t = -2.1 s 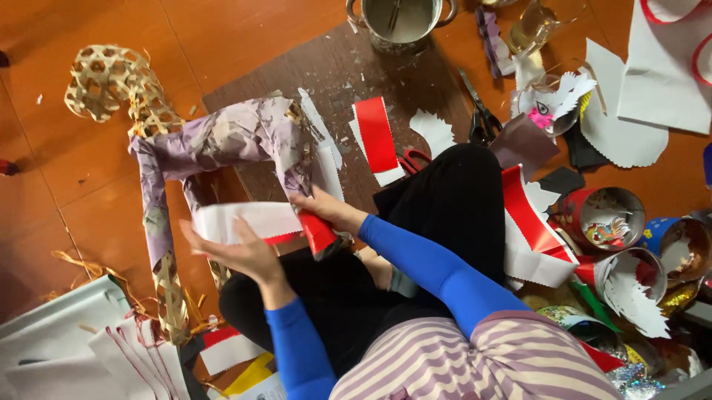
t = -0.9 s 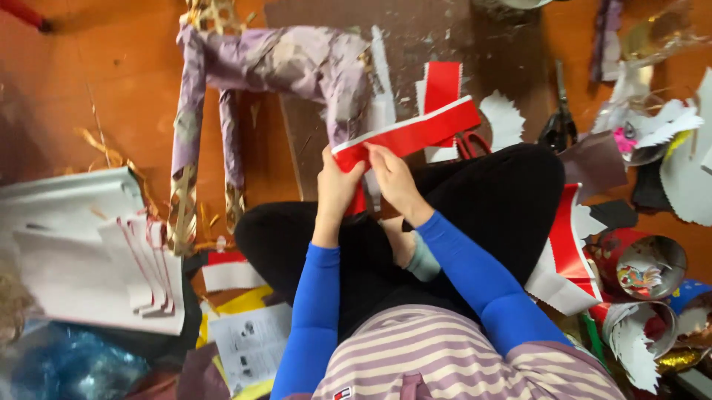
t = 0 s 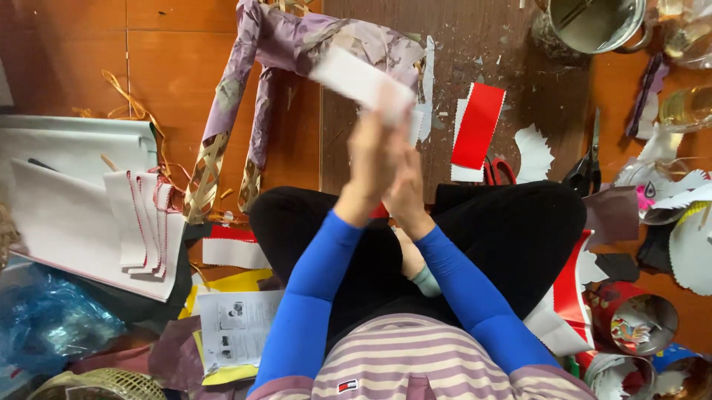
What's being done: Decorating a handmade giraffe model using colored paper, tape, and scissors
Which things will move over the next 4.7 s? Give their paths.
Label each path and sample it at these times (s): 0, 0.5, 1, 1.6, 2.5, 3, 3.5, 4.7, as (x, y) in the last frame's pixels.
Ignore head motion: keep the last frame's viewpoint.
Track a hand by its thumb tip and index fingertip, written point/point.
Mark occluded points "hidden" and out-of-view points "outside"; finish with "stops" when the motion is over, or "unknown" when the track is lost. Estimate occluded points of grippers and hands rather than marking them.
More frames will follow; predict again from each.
paper-covered bamboo giraffe model: (317, 47) (322, 50) (326, 49) (328, 50) (325, 48) (329, 44) (329, 44) (364, 27)
red paper strip with white backing: (358, 80) (426, 140) (382, 148) (389, 139) (394, 99) (398, 86) (393, 94) (415, 78)
thin glue stick: (575, 13) (575, 13) (575, 13) (575, 13) (575, 13) (575, 13) (575, 13) (596, 1)
left hand: (396, 115)/(364, 82) (400, 150)/(375, 122) (397, 163)/(368, 123) (405, 155)/(390, 109) (401, 152)/(362, 107) (407, 114)/(412, 100) (389, 150)/(363, 118) (407, 105)/(417, 73)
right hand: (385, 157)/(405, 128) (406, 137)/(406, 154) (377, 110)/(378, 126) (399, 96)/(369, 104) (416, 93)/(415, 100) (418, 96)/(421, 93) (417, 100)/(420, 91) (634, 53)/(633, 50)

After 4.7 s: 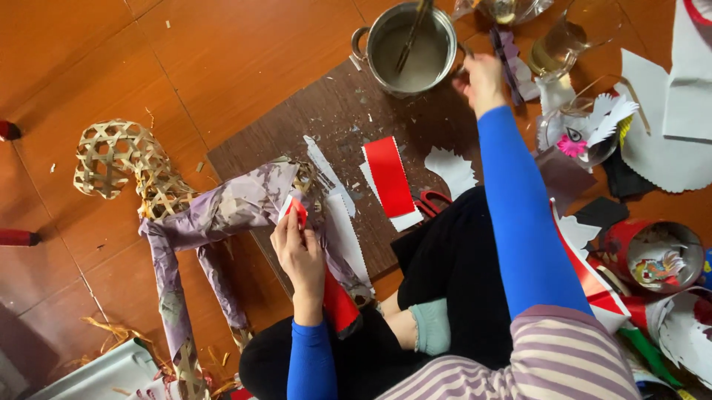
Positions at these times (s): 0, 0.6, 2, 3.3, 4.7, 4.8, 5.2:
paper-covered bamboo giraffe model: (225, 209) (213, 224) (214, 229) (213, 239) (204, 236) (205, 237) (210, 230)
red paper strip with white backing: (295, 210) (292, 217) (294, 218) (291, 247) (279, 240) (278, 238) (274, 232)
metal glue pot: (409, 50) (458, 104) (447, 104) stops
thin glue stick: (414, 33) (492, 78) (498, 121) (407, 154) (405, 159) (432, 118) (470, 127)
left hand: (303, 232)/(292, 208) (303, 235)/(292, 215) (305, 234)/(290, 213) (277, 239)/(272, 220) (288, 254)/(260, 221) (288, 253)/(260, 220) (287, 249)/(260, 215)
right hand: (465, 60)/(464, 57) (489, 141)/(491, 141) (509, 130)/(510, 136) (425, 195)/(417, 190) (401, 198)/(393, 185) (452, 171)/(448, 160) (431, 173)/(428, 171)

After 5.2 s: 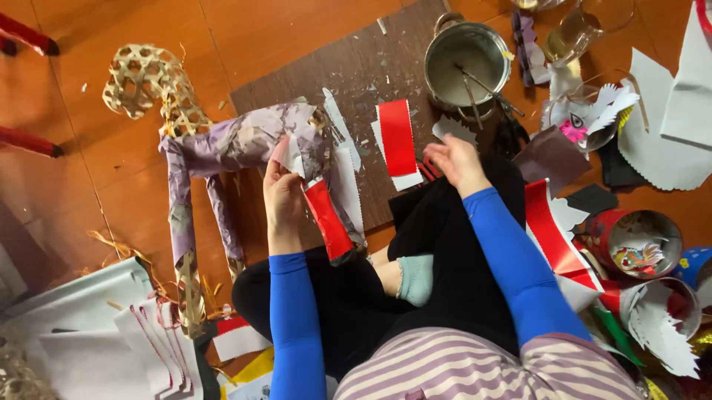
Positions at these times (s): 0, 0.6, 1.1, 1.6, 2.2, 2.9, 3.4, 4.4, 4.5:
paper-covered bamboo giraffe model: (236, 142) (235, 138) (236, 131) (239, 125) (240, 118) (243, 119) (243, 122) (230, 141) (232, 142)
red paper strip with white backing: (294, 158) (291, 157) (290, 153) (287, 147) (285, 144) (287, 141) (291, 143) (300, 141) (304, 145)
metal glue pot: (467, 67) (466, 64) (440, 40) (412, 29) stops
thin glue stick: (489, 91) (488, 89) (462, 55) (436, 48) (434, 44) (438, 50) stops
left hand: (303, 176)/(283, 139) (301, 172)/(280, 138) (302, 168)/(283, 136) (299, 163)/(280, 132) (301, 160)/(279, 130) (302, 157)/(282, 125) (309, 160)/(288, 129) (268, 143)/(304, 128) (267, 148)/(305, 132)
right hand: (446, 131)/(442, 133) (471, 108)/(473, 110) (448, 81)/(452, 82) (422, 73)/(427, 74) (456, 46)/(460, 45) (434, 91)/(437, 72) (472, 78)/(475, 62) (455, 124)/(454, 124) (409, 149)/(397, 136)

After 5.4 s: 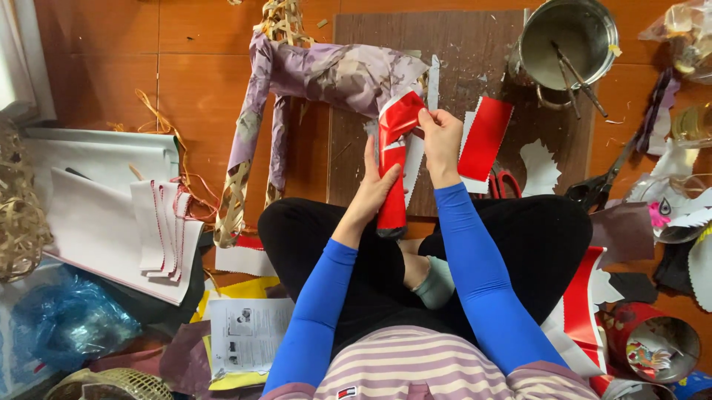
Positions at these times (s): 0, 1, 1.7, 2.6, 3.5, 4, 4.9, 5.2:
paper-covered bamboo giraffe model: (332, 76) (332, 74) (331, 67) (338, 64) (377, 119) (443, 77) (458, 48) (461, 42)
red paper strip with white backing: (398, 117) (395, 116) (397, 109) (386, 106) (438, 112) (521, 69) (522, 45) (521, 48)
left hand: (399, 163)/(373, 135) (396, 180)/(389, 163) (398, 181)/(387, 162) (391, 176)/(391, 171) (234, 224)/(223, 206) (300, 209)/(298, 194) (327, 200)/(330, 196) (327, 201)/(327, 198)
right hand: (421, 110)/(417, 117) (415, 67)/(441, 61) (429, 70)/(441, 50) (442, 69)/(445, 60) (425, 207)/(415, 194) (608, 233)/(613, 229) (685, 276)/(690, 293) (693, 290)/(690, 286)

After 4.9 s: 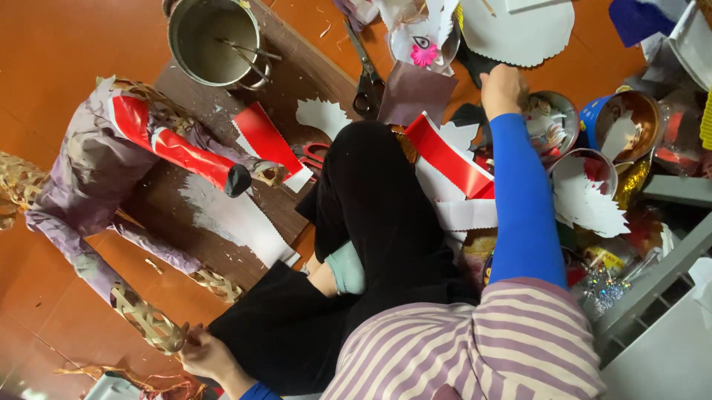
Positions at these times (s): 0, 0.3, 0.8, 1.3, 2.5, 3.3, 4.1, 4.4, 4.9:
paper-covered bamboo giraffe model: (95, 172) (89, 168) (46, 225) (58, 252) stops
red paper strip with white backing: (131, 118) (134, 119) (102, 157) (100, 162) (100, 162) (100, 162) hidden hidden hidden
dark gray paper square: (481, 67) (476, 63) (478, 53) (493, 51) (373, 222) (360, 209) (270, 251) (300, 298) (251, 282)
dark gray paper square: hidden hidden (473, 63) (485, 67) (330, 260) (260, 371) outside stops
left hand: (187, 329)/(189, 321) (189, 328)/(189, 325) (147, 379)/(129, 367) (202, 347)/(186, 341) (340, 269)/(339, 258) outside outside (278, 353)/(248, 316) (215, 336)/(215, 326)
right hand: (479, 74)/(497, 79) (495, 77)/(493, 74) (491, 78)/(502, 72) (506, 75)/(521, 75) (349, 287)/(352, 285) (373, 215)/(385, 214) (282, 314)/(276, 306) (280, 307)/(270, 296) (250, 284)/(249, 273)

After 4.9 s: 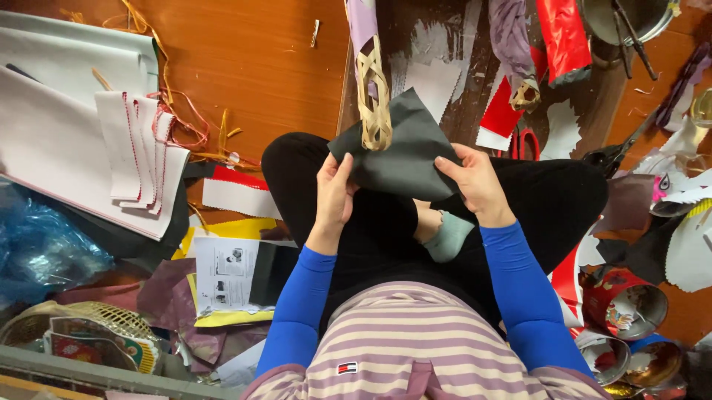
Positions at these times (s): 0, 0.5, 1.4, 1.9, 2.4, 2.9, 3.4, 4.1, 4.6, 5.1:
paper-covered bamboo giraffe model: (364, 39) (364, 39) (364, 1) (362, 9) (358, 13) outside (362, 18) outside outside outside
dark gray paper square: (398, 150) (374, 148) (357, 135) (360, 130) (380, 136) (397, 135) (385, 124) (371, 122) (357, 100) (361, 120)
left hand: (353, 153)/(354, 145) (338, 145)/(358, 147) (375, 137)/(371, 134) (375, 105)/(361, 105) (383, 96)/(361, 75) (395, 103)/(352, 68) (378, 86)/(368, 77) (362, 132)/(339, 88) (367, 101)/(347, 79) (374, 69)/(400, 90)
right hand: (430, 160)/(432, 151) (422, 166)/(426, 117) (377, 118)/(385, 119) (375, 111)/(386, 109) (371, 108)/(378, 112) (405, 171)/(399, 159) (382, 89)/(416, 67) (353, 79)/(366, 61) (354, 72)/(366, 58) (350, 74)/(372, 36)

